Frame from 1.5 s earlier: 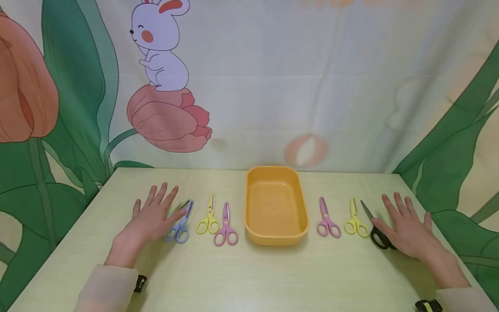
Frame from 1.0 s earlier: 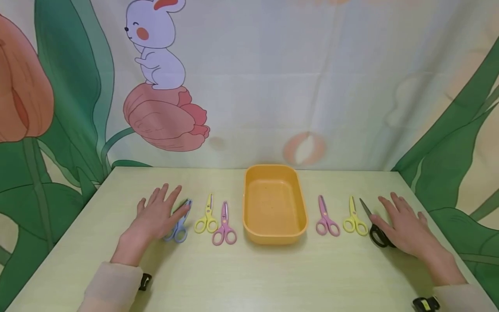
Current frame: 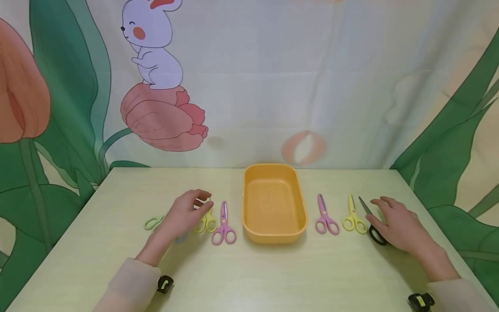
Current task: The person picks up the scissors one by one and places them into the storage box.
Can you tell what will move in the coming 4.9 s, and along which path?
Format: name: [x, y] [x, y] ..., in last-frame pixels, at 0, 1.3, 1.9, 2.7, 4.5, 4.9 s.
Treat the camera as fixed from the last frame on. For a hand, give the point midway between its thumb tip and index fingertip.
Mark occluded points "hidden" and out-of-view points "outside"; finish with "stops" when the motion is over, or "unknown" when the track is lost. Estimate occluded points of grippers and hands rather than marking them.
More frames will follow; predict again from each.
black-handled scissors: hidden hidden [392, 207] [399, 219] [382, 213] [384, 213]
left hand: [211, 194] [239, 200] stops
right hand: [350, 202] [353, 206] [359, 209] [368, 222] [361, 218] [362, 219]

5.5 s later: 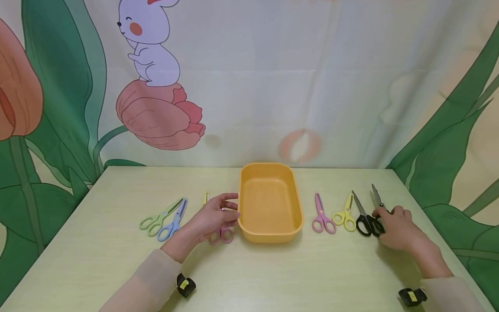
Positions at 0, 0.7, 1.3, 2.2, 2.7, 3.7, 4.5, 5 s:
black-handled scissors: [382, 205] [356, 193] [337, 186] [301, 182] [279, 184] [260, 200] [258, 206] [258, 206]
right hand: [360, 216] [338, 209] [316, 206] [286, 198] [267, 203] [248, 213] [248, 207] [271, 192]

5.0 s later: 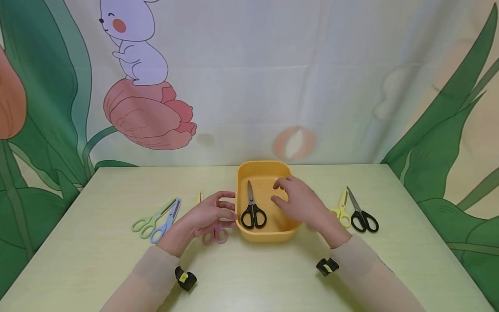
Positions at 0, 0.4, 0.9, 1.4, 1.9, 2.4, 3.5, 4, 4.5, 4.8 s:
black-handled scissors: [359, 211] [359, 211] [359, 211] [359, 211] [359, 211] [355, 210] [356, 210] [357, 203] [345, 195] [334, 192]
right hand: [266, 190] [289, 185] [311, 192] [323, 203] [329, 210] [333, 212] [338, 210] [338, 206] [326, 199] [319, 197]

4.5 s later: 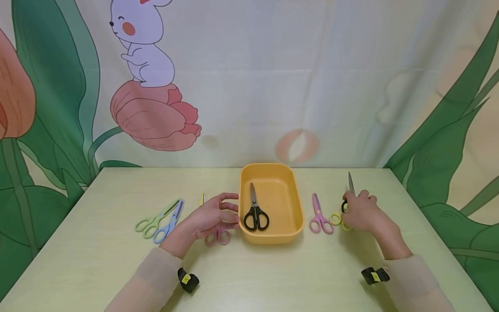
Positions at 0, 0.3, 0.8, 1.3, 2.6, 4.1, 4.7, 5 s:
black-handled scissors: [353, 194] [345, 190] [333, 186] [320, 182] [282, 187] [277, 203] [281, 205] [281, 205]
right hand: [329, 202] [322, 200] [312, 198] [301, 196] [270, 200] [263, 213] [260, 206] [260, 203]

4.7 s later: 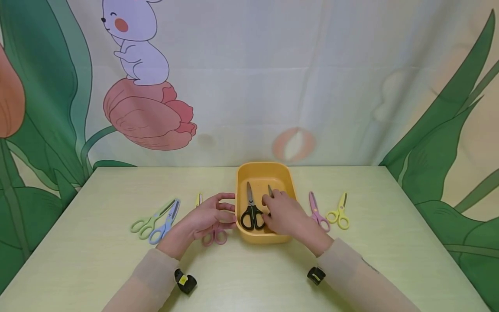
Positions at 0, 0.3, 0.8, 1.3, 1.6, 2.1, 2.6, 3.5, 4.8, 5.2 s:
yellow craft scissors: [341, 210] [341, 210] [341, 210] [341, 210] [341, 210] [341, 210] [341, 210] [347, 200] [347, 202] [348, 196]
right hand: [257, 205] [257, 202] [266, 193] [285, 188] [298, 191] [309, 200] [313, 209] [319, 203] [322, 209] [322, 204]

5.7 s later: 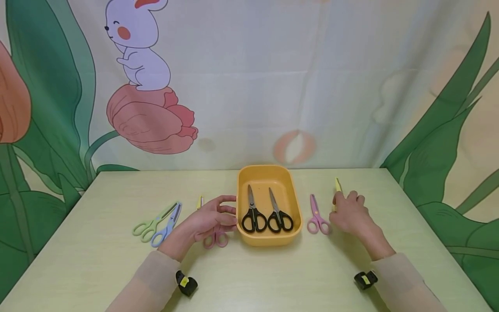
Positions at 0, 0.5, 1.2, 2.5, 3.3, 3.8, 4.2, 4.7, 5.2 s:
yellow craft scissors: [340, 192] [331, 187] [315, 181] [277, 190] [261, 201] [256, 207] stops
right hand: [320, 204] [312, 200] [300, 197] [266, 203] [250, 211] [244, 215] [244, 209] [253, 200] [264, 194]

